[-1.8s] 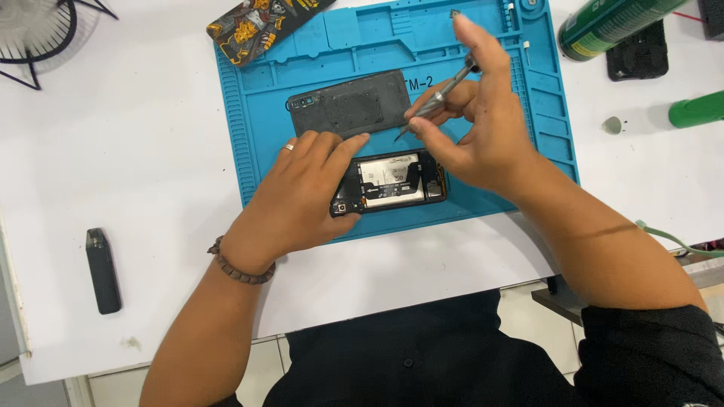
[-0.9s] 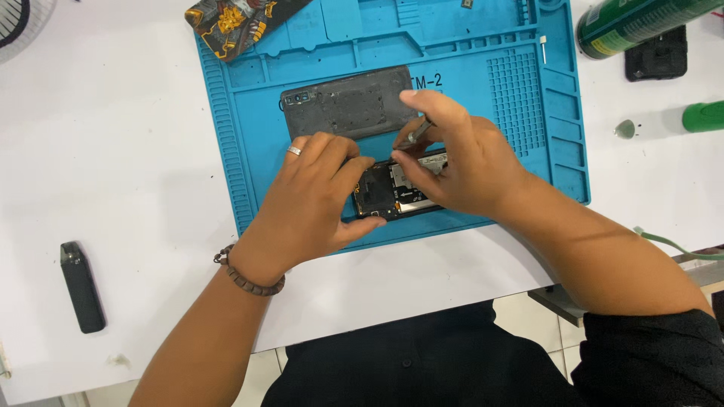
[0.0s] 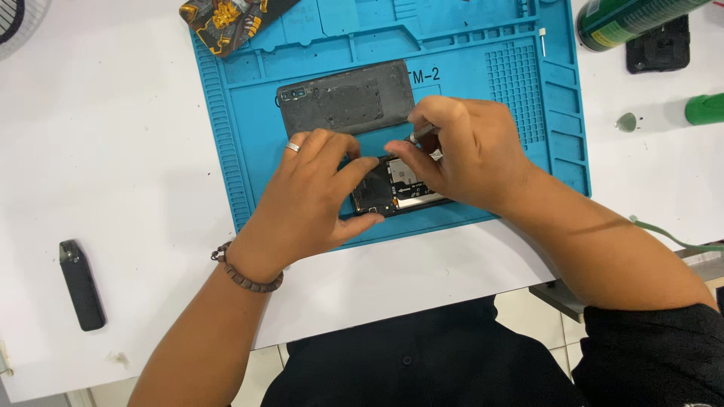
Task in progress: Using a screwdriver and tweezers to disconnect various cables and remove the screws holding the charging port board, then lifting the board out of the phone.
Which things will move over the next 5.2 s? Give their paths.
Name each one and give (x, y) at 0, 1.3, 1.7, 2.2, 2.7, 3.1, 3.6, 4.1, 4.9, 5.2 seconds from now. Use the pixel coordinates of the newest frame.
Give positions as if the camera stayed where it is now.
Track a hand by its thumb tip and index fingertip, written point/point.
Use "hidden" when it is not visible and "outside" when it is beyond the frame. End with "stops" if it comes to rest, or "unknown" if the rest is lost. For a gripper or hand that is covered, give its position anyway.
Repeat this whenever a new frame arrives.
left hand: (382, 224)/(373, 162) (380, 221)/(379, 167) (380, 222)/(377, 168) (380, 226)/(377, 161) (376, 228)/(374, 155) (374, 232)/(373, 154) (337, 171)/(352, 148) (347, 175)/(356, 155) (352, 173)/(357, 155) (360, 175)/(360, 156)
right hand: (389, 150)/(418, 118) (388, 147)/(412, 119) (404, 155)/(404, 129) (396, 147)/(405, 125) (392, 146)/(412, 119) (386, 164)/(407, 125) (412, 150)/(407, 129) (404, 150)/(407, 123) (387, 155)/(418, 119) (411, 152)/(408, 125)

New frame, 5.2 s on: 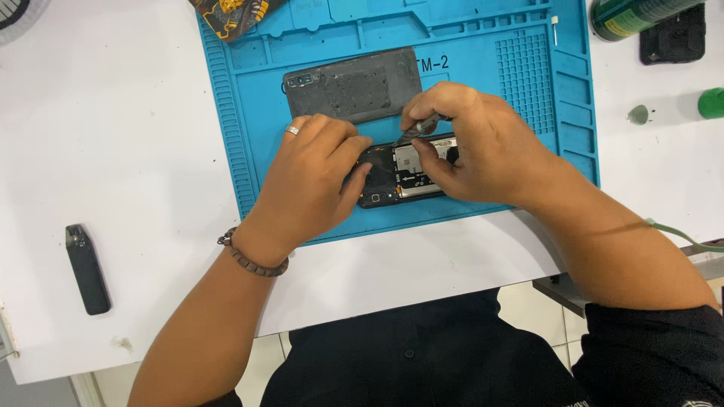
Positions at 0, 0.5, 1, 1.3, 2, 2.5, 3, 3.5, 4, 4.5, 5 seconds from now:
left hand: (367, 163)/(368, 144) (381, 180)/(382, 155) (390, 197)/(384, 156) (391, 198)/(385, 155) (389, 198)/(381, 159) (389, 198)/(383, 157) stops
right hand: (419, 140)/(417, 112) (405, 138)/(418, 115) (407, 130)/(424, 108) (403, 140)/(419, 110) (396, 138)/(428, 107) (393, 149)/(427, 106) (399, 150)/(422, 108) (409, 142)/(422, 110) (419, 141)/(421, 116) (417, 138)/(417, 115) (414, 132)/(421, 112)

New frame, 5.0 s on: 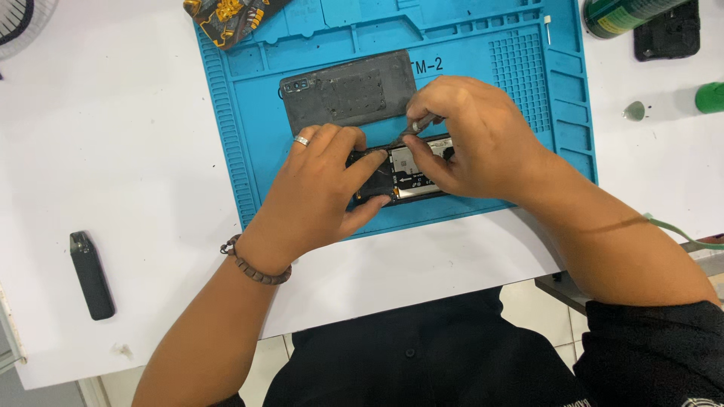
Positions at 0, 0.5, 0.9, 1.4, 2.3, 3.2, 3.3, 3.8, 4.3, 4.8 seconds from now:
silver precision screwdriver: (420, 124) (425, 116) (426, 120) (429, 120) (441, 101) (436, 114) (436, 114) (459, 76) (450, 89) (448, 94)
left hand: (385, 200)/(381, 154) (385, 200)/(382, 154) (385, 199)/(382, 153) (383, 179)/(377, 144) (373, 141)/(375, 157) (331, 118)/(341, 96) (330, 117)/(340, 99) (222, 74)/(229, 76) (227, 78)/(232, 62) (227, 57)/(214, 34)
right hand: (408, 133)/(414, 113) (412, 127)/(427, 102) (398, 146)/(432, 109) (421, 131)/(433, 103) (434, 110)/(448, 81) (425, 123)/(437, 96) (426, 122)/(438, 95) (442, 81)/(473, 63) (433, 100)/(452, 72) (433, 106)/(449, 84)

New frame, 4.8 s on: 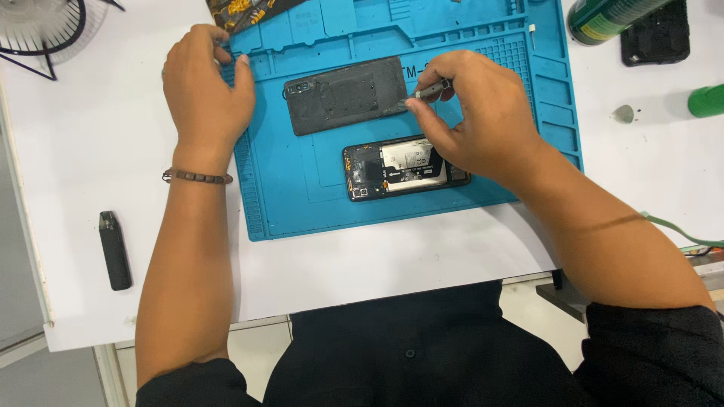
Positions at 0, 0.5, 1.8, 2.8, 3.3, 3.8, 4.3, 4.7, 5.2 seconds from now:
silver precision screwdriver: (425, 92) (427, 91) (426, 91) (428, 87) (429, 86) (468, 54) (443, 116) (434, 130) (433, 133)
magnetic clump of tiny screws: hidden hidden (275, 29) (272, 31) (291, 46) (320, 68) (369, 121) (374, 126) (373, 128)
black and yellow illustrated package: (249, 10) (263, 0) hidden hidden hidden (229, 4) (229, 4) hidden hidden
left hand: (238, 62)/(228, 42) (271, 39)/(273, 39) (274, 30)/(275, 18) (274, 29)/(266, 23) unknown
right hand: (412, 103)/(425, 82) (412, 102)/(425, 82) (412, 99)/(426, 78) (416, 93)/(430, 71) (417, 92)/(432, 70) (467, 52)/(486, 14) (427, 118)/(416, 97) (398, 131)/(405, 119) (397, 133)/(404, 123)

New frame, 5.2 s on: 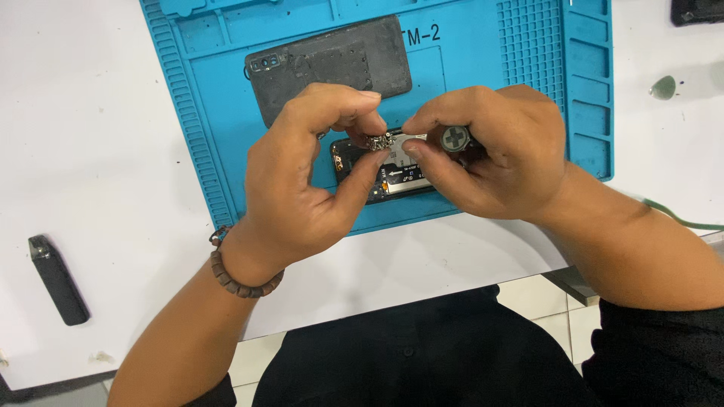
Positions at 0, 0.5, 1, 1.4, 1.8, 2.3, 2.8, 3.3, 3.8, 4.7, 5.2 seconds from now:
silver precision screwdriver: (456, 139) (453, 149) (456, 133) (452, 132) (448, 136) (449, 135) (450, 132) (450, 140) (445, 138) (441, 134) (439, 135)
magnetic clump of tiny screws: (380, 142) (383, 141) (377, 129) (373, 122) (376, 121) (381, 127) (381, 128) (381, 129) (387, 132) stops
left hand: (378, 145)/(370, 103) (378, 143)/(381, 111) (376, 138)/(358, 83) (373, 133)/(354, 87) (377, 134)/(354, 89) (379, 138)/(361, 95) (376, 140)/(364, 94) (374, 137)/(372, 94) (382, 140)/(374, 96) (383, 140)/(372, 100) (387, 141)/(374, 105)

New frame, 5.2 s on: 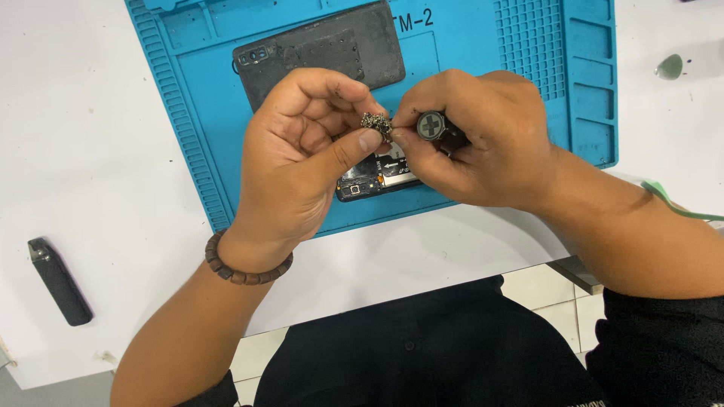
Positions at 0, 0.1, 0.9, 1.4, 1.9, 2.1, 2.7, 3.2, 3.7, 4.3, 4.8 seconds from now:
silver precision screwdriver: (431, 127) (430, 125) (431, 121) (426, 121) (424, 128) (426, 121) (429, 120) (434, 109) (436, 113) (437, 120) (441, 132)
magnetic clump of tiny screws: (377, 124) (376, 123) (374, 120) (377, 119) (379, 121) (377, 118) (373, 117) (369, 111) (367, 114) (368, 117) (374, 130)
left hand: (375, 135)/(361, 97) (375, 134)/(361, 97) (375, 134)/(355, 96) (378, 133)/(357, 99) (381, 134)/(362, 102) (376, 129)/(359, 96) (376, 128)/(353, 97) (366, 120)/(350, 90) (364, 125)/(355, 90) (363, 127)/(354, 91) (368, 140)/(366, 104)
right hand: (398, 124)/(405, 120) (397, 124)/(405, 120) (389, 125)/(403, 118) (396, 123)/(404, 118) (402, 123)/(407, 123) (400, 121)/(406, 116) (385, 124)/(401, 117) (405, 108)/(405, 104) (405, 113)/(404, 104) (401, 119)/(405, 107) (393, 132)/(405, 123)

